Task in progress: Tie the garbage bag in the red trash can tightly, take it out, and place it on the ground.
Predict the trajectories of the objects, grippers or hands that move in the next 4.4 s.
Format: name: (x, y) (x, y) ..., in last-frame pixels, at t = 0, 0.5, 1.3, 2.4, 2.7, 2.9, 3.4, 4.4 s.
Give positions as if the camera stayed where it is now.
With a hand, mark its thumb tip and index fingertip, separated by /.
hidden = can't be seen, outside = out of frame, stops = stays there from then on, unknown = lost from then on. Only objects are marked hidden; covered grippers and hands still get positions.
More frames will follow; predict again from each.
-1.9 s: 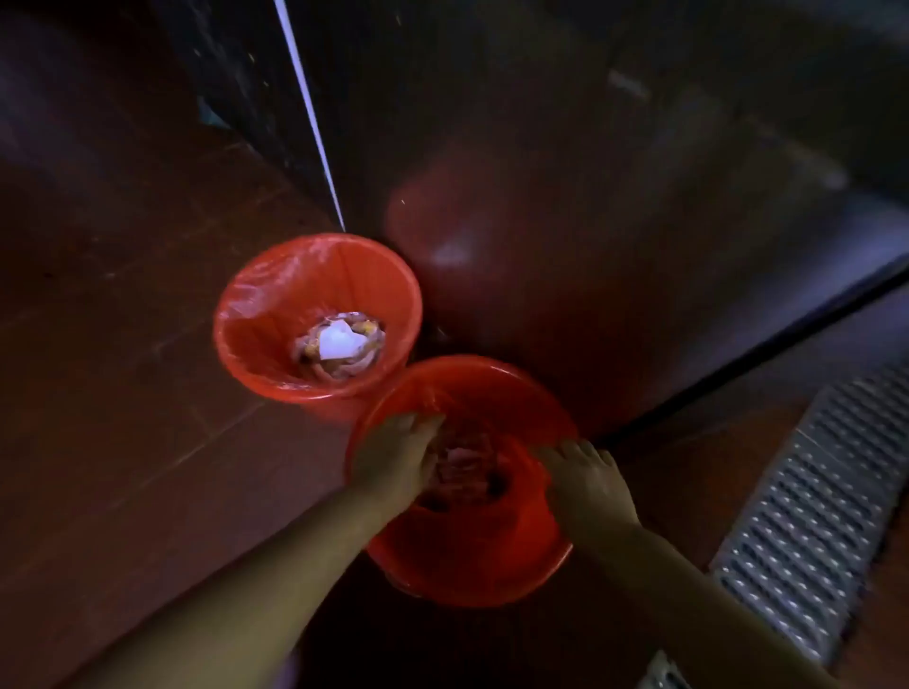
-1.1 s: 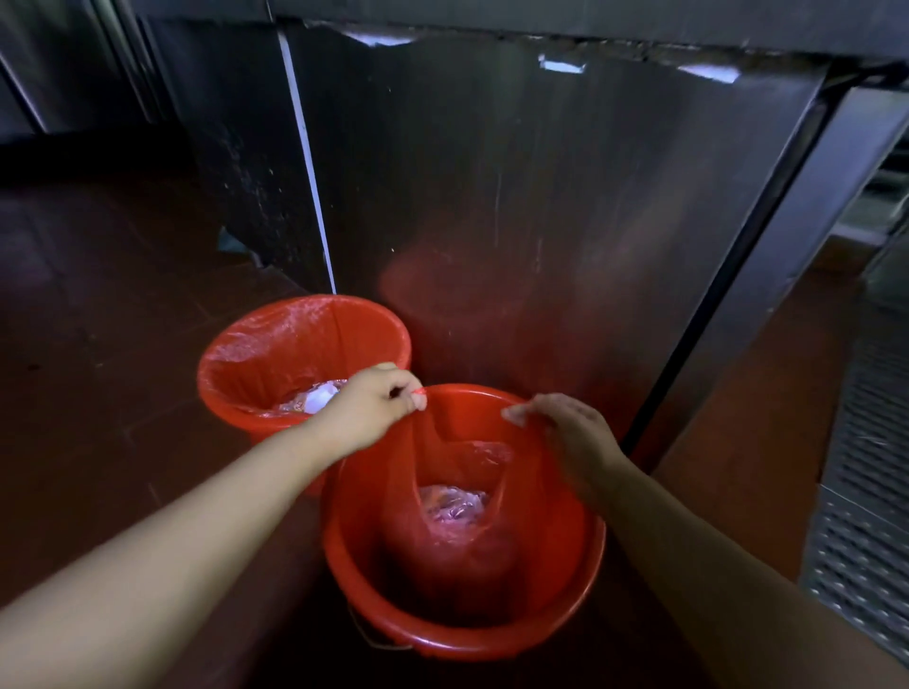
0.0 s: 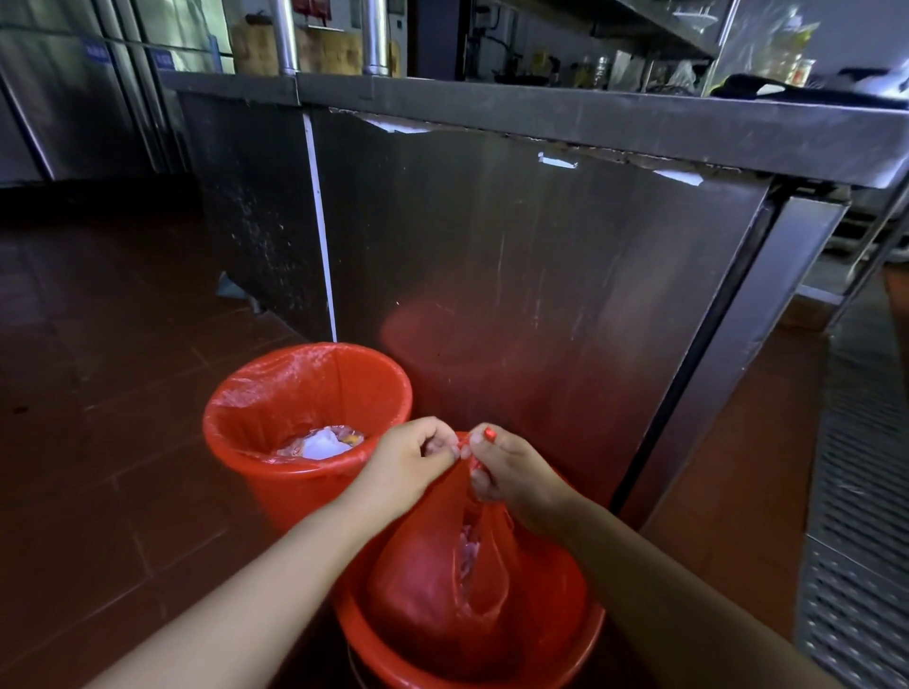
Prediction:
red plastic garbage bag: (443, 582) (444, 574) (455, 567) (450, 521) (450, 575) (457, 589) (453, 590) (455, 573)
left hand: (452, 451)/(459, 454) (455, 475)/(452, 472) (475, 438)/(474, 465) (319, 412)/(321, 416) (363, 451)/(366, 466) (443, 473)/(464, 471) (454, 437)/(457, 443) (395, 428)/(405, 428)
right hand: (468, 434)/(462, 455) (462, 474)/(477, 465) (475, 442)/(497, 461) (586, 446)/(600, 467) (579, 445)/(577, 468) (515, 426)/(505, 447) (447, 512)/(442, 499) (473, 468)/(483, 479)

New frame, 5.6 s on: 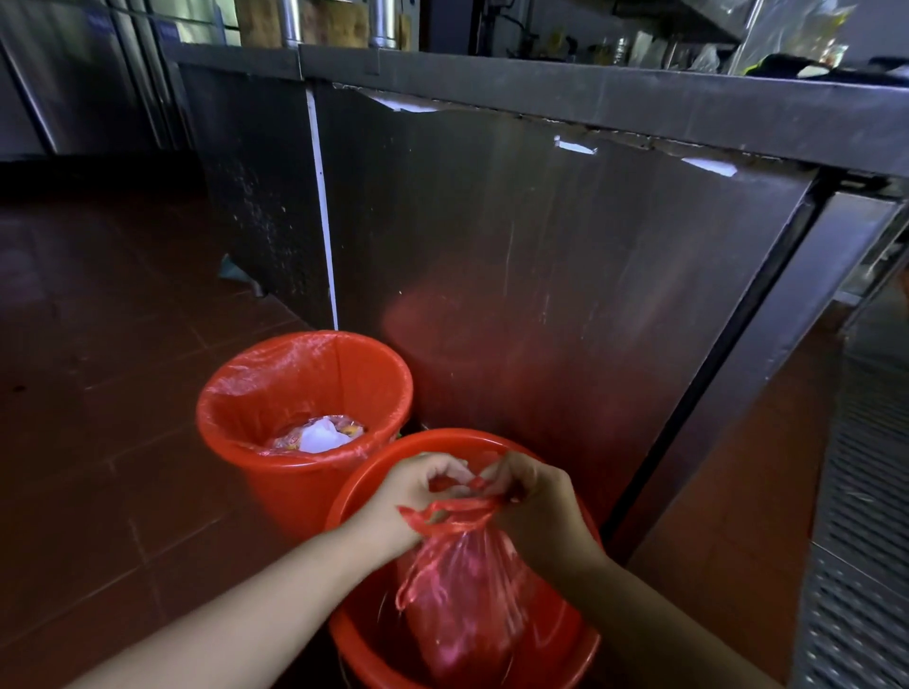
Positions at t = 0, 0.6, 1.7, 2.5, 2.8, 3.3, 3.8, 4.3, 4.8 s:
red plastic garbage bag: (462, 597) (504, 601) (632, 494) outside outside outside stops
red garbage bag with white scraps: (307, 408) (307, 408) (307, 408) (307, 408) (307, 408) (307, 408) (187, 520) (207, 518) (203, 524)
red plastic trash can: (305, 423) (305, 423) (305, 423) (305, 423) (292, 419) (224, 456) (133, 515) (142, 516) (113, 522)
left hand: (468, 491)/(471, 480) (486, 507)/(481, 503) (368, 428)/(372, 435) outside outside (153, 524)/(175, 476) (77, 605)/(77, 618) (20, 523)/outside (80, 520)/(63, 528)
right hand: (477, 505)/(483, 501) (486, 495)/(505, 504) (463, 395)/(466, 395) (231, 481)/(224, 497) (228, 478)/(236, 441) (217, 539)/(203, 504) (186, 566)/(173, 562) (267, 457)/(274, 454) (227, 455)/(235, 471)

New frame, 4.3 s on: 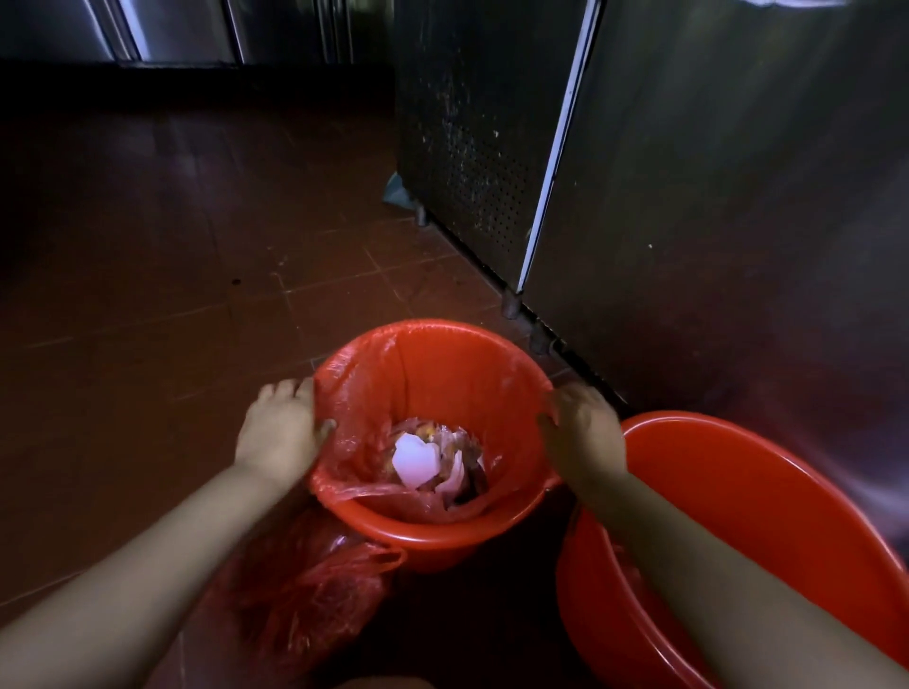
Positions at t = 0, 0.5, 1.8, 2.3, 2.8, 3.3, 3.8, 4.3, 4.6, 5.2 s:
red garbage bag with white scraps: (433, 443) (434, 449) (427, 459) (433, 469) (435, 475) (435, 477) (421, 465) (428, 461) (427, 422) (425, 460)
left hand: (328, 420)/(306, 384) (385, 432)/(375, 436) (421, 322)/(425, 324) (429, 365)/(432, 365) (434, 402)/(442, 398) (452, 398)/(461, 399) (313, 405)/(300, 405) (385, 332)/(396, 337) (283, 233)/(293, 234) (364, 304)/(392, 313)
right hand: (543, 410)/(543, 406) (506, 398)/(509, 416) (440, 369)/(436, 309) (454, 348)/(442, 371) (448, 386)/(463, 375) (457, 376)/(477, 379) (512, 421)/(508, 425) (512, 335)/(510, 362) (566, 253)/(572, 285) (498, 270)/(485, 308)

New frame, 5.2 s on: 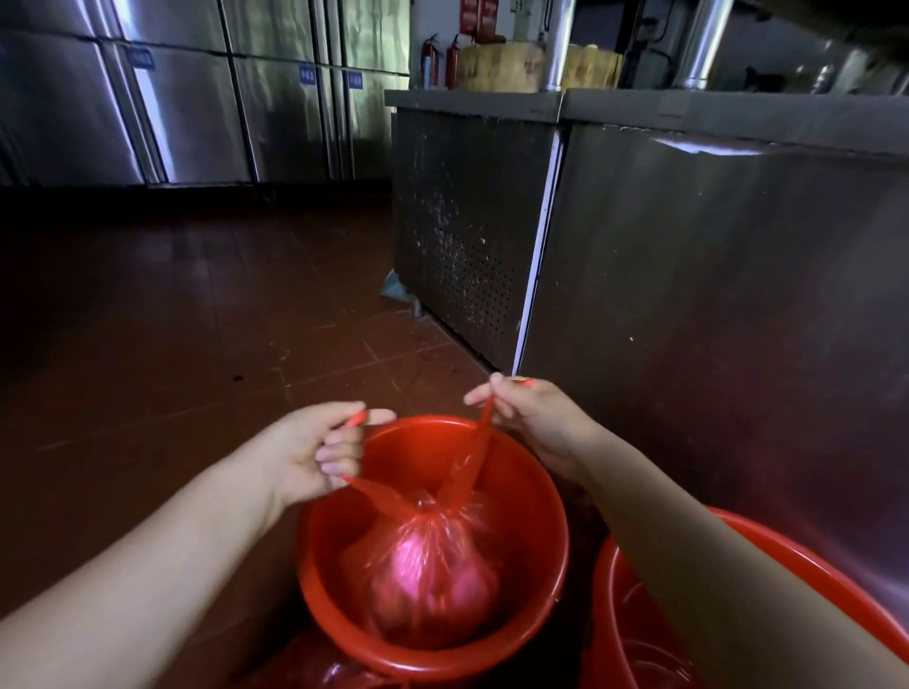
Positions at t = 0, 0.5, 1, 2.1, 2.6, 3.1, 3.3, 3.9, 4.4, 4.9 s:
red garbage bag with white scraps: (426, 568) (432, 572) (429, 572) (424, 569) (432, 578) (429, 572) (429, 574) (429, 571) (365, 482) outside
left hand: (366, 413)/(392, 420) (437, 406)/(437, 414) (353, 374)/(343, 374) (353, 494)/(352, 501) (427, 480)/(440, 482) (447, 475)/(458, 469) (455, 487)/(455, 483) (382, 522)/(388, 518) (276, 366)/(280, 373) (59, 543)/(63, 545)
right hand: (490, 377)/(480, 413) (442, 463)/(428, 467) (440, 485)/(417, 475) (427, 496)/(443, 492) (437, 499)/(448, 494) (457, 474)/(469, 485) (455, 479)/(470, 495) (473, 506)/(488, 512) (455, 344)/(446, 363) (239, 453)/(241, 471)

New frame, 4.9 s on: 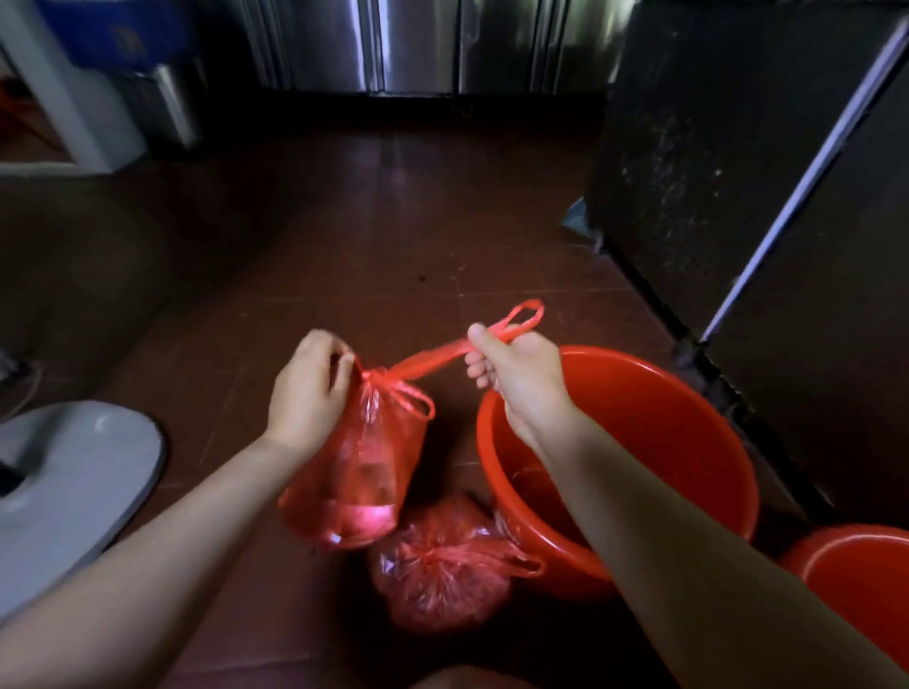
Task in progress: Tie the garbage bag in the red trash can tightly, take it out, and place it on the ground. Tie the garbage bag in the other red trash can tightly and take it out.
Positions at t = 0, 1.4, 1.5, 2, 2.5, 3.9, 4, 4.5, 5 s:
red plastic garbage bag: (443, 565) (448, 556) (451, 549) (459, 495) hidden outside outside outside outside
red garbage bag with white scraps: (358, 466) (329, 508) (336, 499) (352, 431) hidden outside outside outside outside
left hand: (342, 359)/(345, 361) (423, 489)/(418, 495) (425, 492)/(421, 496) (318, 490)/(347, 462) outside outside outside outside outside
right hand: (471, 329)/(473, 343) (503, 537)/(494, 533) (483, 540)/(489, 534) (429, 495)/(426, 487) outside outside outside outside outside

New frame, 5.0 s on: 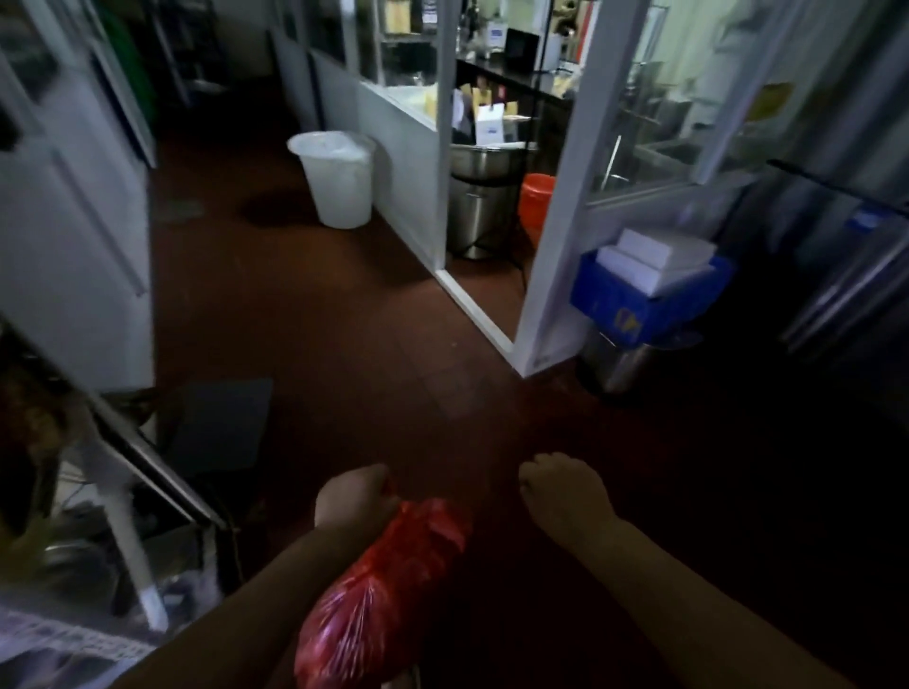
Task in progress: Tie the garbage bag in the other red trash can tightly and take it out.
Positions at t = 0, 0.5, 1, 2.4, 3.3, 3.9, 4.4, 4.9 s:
red plastic garbage bag: (355, 625) (344, 365) (358, 237) (311, 110) (275, 129) (278, 143) (268, 98) (268, 44)
red garbage bag with white scraps: (423, 543) (373, 320) (379, 216) (326, 115) (294, 134) (297, 145) (292, 106) (289, 60)
round white bin lid: (331, 143) (331, 143) (331, 143) (331, 143) (331, 143) (324, 142) (324, 117) (329, 73)
left hand: (401, 491)/(389, 493) (362, 298)/(349, 311) (352, 204)/(346, 208) (306, 102)/(302, 101) (290, 137)/(287, 134) (292, 148)/(288, 144) (285, 104)/(283, 101) (285, 42)/(282, 37)
right hand: (523, 477)/(526, 477) (436, 288)/(440, 296) (418, 188)/(420, 197) (336, 94)/(339, 98) (315, 137)/(313, 138) (317, 145)/(317, 141) (322, 88)/(323, 88) (329, 45)/(329, 46)

